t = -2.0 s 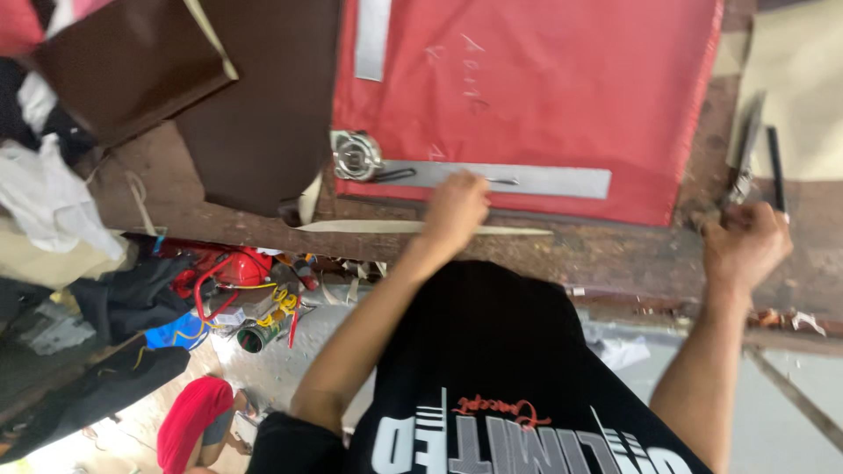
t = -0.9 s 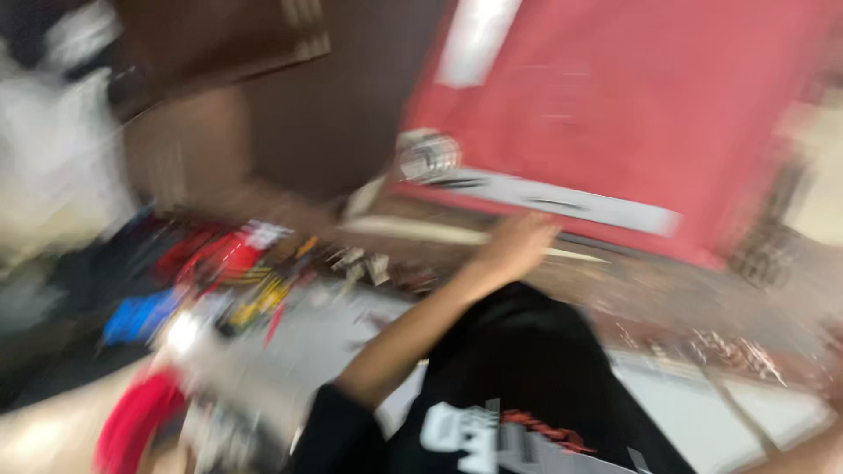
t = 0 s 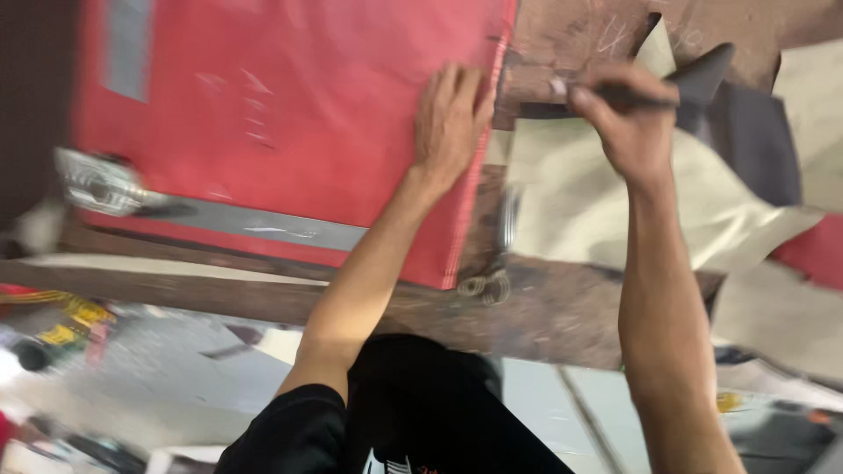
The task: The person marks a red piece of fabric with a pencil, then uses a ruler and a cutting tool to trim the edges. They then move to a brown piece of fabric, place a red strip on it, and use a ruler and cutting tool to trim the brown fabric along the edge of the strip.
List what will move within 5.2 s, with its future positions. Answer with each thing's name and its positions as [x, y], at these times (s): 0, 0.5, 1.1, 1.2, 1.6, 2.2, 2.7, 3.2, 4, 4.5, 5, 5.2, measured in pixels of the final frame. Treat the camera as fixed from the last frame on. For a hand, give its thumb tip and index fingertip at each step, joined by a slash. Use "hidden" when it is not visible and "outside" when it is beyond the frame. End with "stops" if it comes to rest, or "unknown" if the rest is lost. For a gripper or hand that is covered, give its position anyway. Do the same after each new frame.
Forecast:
black marking pencil: [622, 96] outside outside outside outside [561, 0] [559, 2] [558, 4] [575, 13] [639, 24] [335, 263] [297, 261]
left hand: [489, 95]/[475, 71] [508, 60]/[493, 46] [503, 50]/[493, 43] [504, 49]/[492, 40] [504, 47]/[488, 40] [503, 49]/[487, 41] [504, 49]/[486, 42] [504, 50]/[488, 42] [504, 54]/[486, 48] [477, 71]/[466, 58] [157, 180]/[89, 136] [123, 196]/[61, 139]
right hand: [572, 100]/[581, 90] [534, 16]/[535, 4] [526, 29]/[520, 14] [529, 32]/[523, 15] [530, 33]/[527, 11] [534, 33]/[530, 15] [528, 33]/[526, 15] [530, 35]/[526, 18] [552, 29]/[545, 21] [605, 40]/[590, 46] [322, 253]/[319, 239] [288, 244]/[277, 235]

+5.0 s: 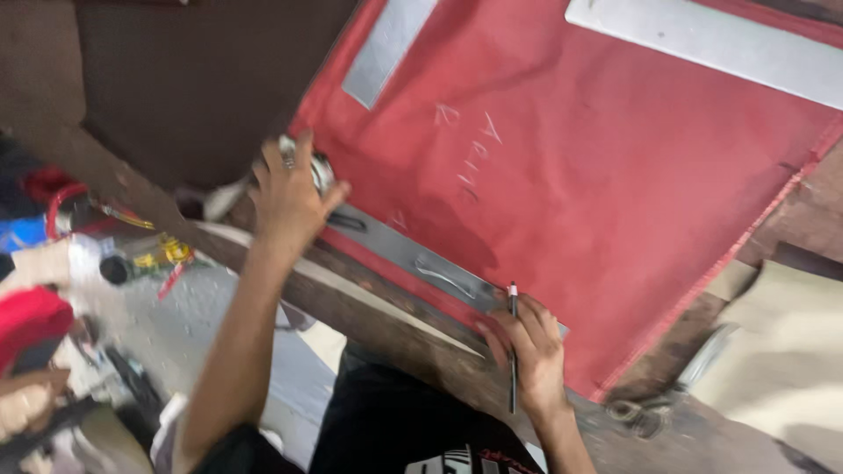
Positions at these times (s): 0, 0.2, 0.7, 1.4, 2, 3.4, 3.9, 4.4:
black marking pencil: [512, 349] [461, 324] [354, 212] [170, 96] [481, 345] [506, 390] [512, 389] [505, 403]
silver tape measure: [308, 167] [292, 179] [174, 54] [168, 59] stops
metal ruler bar with handle: [441, 274] [440, 278] [345, 140] [228, 6] [232, 91] stops
short flat metal bar: [391, 42] [391, 42] [391, 42] [394, 9] outside outside stops
long flat metal bar: [711, 39] [711, 39] [711, 39] [711, 39] [711, 39] outside hidden hidden
left hand: [354, 194]/[317, 137] [321, 202]/[295, 134] [184, 80]/outside [404, 59]/outside outside outside unknown
right hand: [497, 329]/[505, 317] [453, 300]/[450, 290] [344, 184]/[345, 186] [185, 72]/[185, 62] [470, 324]/[475, 320] [516, 362]/[534, 388] [522, 360]/[541, 386] [526, 374]/[530, 377]

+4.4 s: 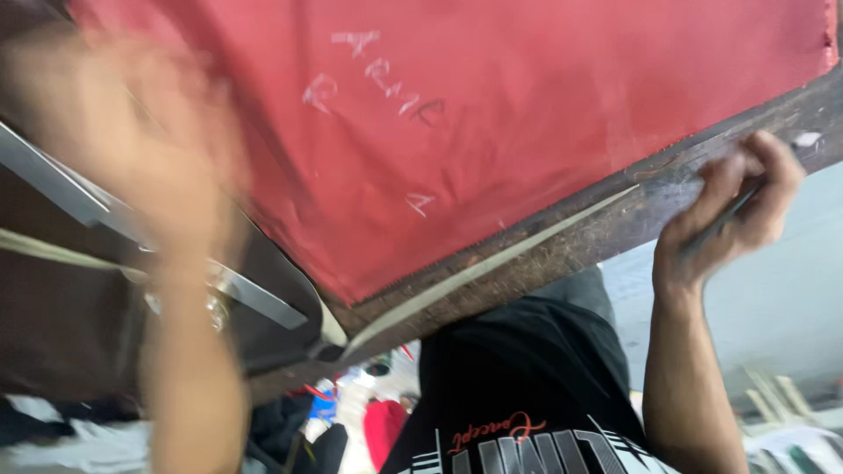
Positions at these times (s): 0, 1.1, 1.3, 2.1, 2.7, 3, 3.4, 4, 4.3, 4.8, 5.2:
black marking pencil: [727, 215] [567, 257] [566, 254] [569, 250] [762, 199] [736, 160] [743, 148] hidden hidden hidden hidden
red leather panel with lettering: [481, 72] [462, 159] [464, 160] [455, 157] [438, 22] outside outside outside outside outside outside
dark brown cut leather panel: [593, 195] [593, 195] [593, 195] [593, 195] [593, 195] [558, 231] [544, 252] outside outside outside outside
left hand: [293, 170]/[279, 163] [484, 237]/[478, 223] [487, 235]/[481, 222] [487, 237]/[479, 229] [449, 223]/[437, 211] outside outside [277, 213]/[256, 210] [383, 185]/[362, 190] [145, 45]/[113, 39] outside
right hand: [713, 163]/[723, 160] [520, 241]/[524, 235] [515, 238]/[524, 233] [515, 236]/[521, 232] [718, 172]/[690, 177] [669, 163]/[710, 142] [680, 142]/[696, 161] outside outside outside outside

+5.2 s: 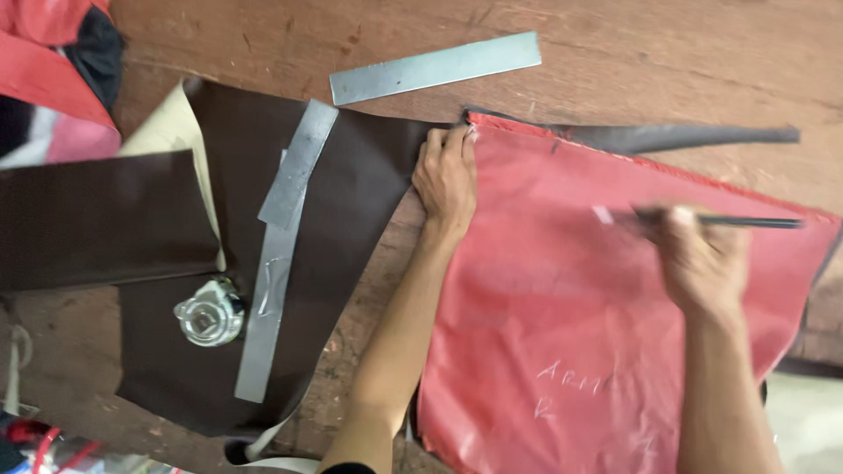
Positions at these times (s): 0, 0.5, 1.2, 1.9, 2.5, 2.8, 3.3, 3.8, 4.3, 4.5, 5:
black marking pencil: [705, 219] [537, 59] [524, 92] [524, 85] [529, 69] [524, 74] [525, 71] stops
red leather panel with lettering: [619, 323] [559, 239] [547, 212] [551, 207] [549, 207] [544, 203] [541, 204] [544, 205] stops
left hand: [472, 134]/[465, 128] [465, 123]/[459, 118] [466, 118]/[460, 115] [468, 116]/[462, 113] [469, 117]/[462, 113] [470, 118]/[463, 111] stops
right hand: [675, 208]/[654, 213] [490, 78]/[496, 84] [481, 92]/[482, 78] [487, 82]/[486, 67] [485, 94]/[486, 90] stops

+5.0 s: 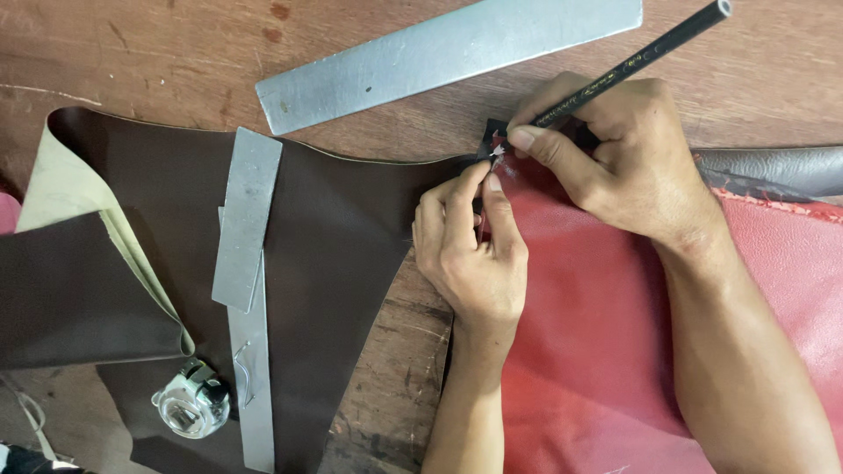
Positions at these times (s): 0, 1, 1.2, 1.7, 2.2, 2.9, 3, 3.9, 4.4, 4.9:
black marking pencil: [614, 78] [639, 67] [609, 84] [605, 88] [609, 93] [609, 96] [607, 95] outside outside outside
red leather panel with lettering: [645, 382] [643, 363] [645, 363] [643, 363] [644, 364] [644, 361] [640, 361] [657, 381] [730, 468] outside
dark brown cut leather panel: [491, 133] [491, 133] [491, 133] [489, 167] [490, 169] [498, 163] [501, 160] [502, 147] [456, 267] [456, 267]
left hand: [494, 178]/[486, 162] [520, 188]/[510, 175] [529, 195]/[517, 180] [528, 194]/[516, 177] [525, 194]/[514, 175] [526, 192]/[513, 176] [526, 193]/[513, 178] [522, 189]/[510, 179] [517, 241]/[493, 222] [470, 434]/[451, 413]
right hand: [524, 132]/[521, 127] [536, 125]/[532, 128] [525, 136]/[522, 137] [519, 126]/[516, 125] [514, 131]/[512, 130] [520, 130]/[517, 127] [520, 125]/[515, 120] [805, 52]/[785, 43] outside outside

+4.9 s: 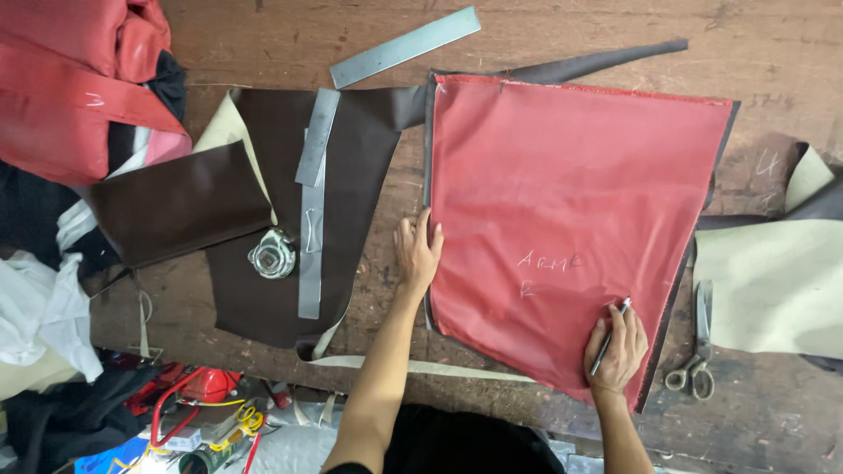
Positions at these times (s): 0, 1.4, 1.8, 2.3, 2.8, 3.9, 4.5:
black marking pencil: [609, 337] [603, 333] [603, 332] [605, 334] [608, 336] [733, 439] outside
red leather panel with lettering: [569, 224] [569, 224] [569, 224] [569, 224] [568, 227] [711, 381] outside
left hand: [439, 226]/[427, 206] [435, 227]/[426, 207] [436, 227]/[426, 207] [436, 229]/[426, 210] [445, 228]/[432, 209] [692, 364]/[670, 356] outside
right hand: [601, 320]/[613, 305] [599, 320]/[608, 303] [599, 321]/[607, 304] [601, 322]/[610, 304] [603, 322]/[613, 306] [730, 409]/[749, 402] outside

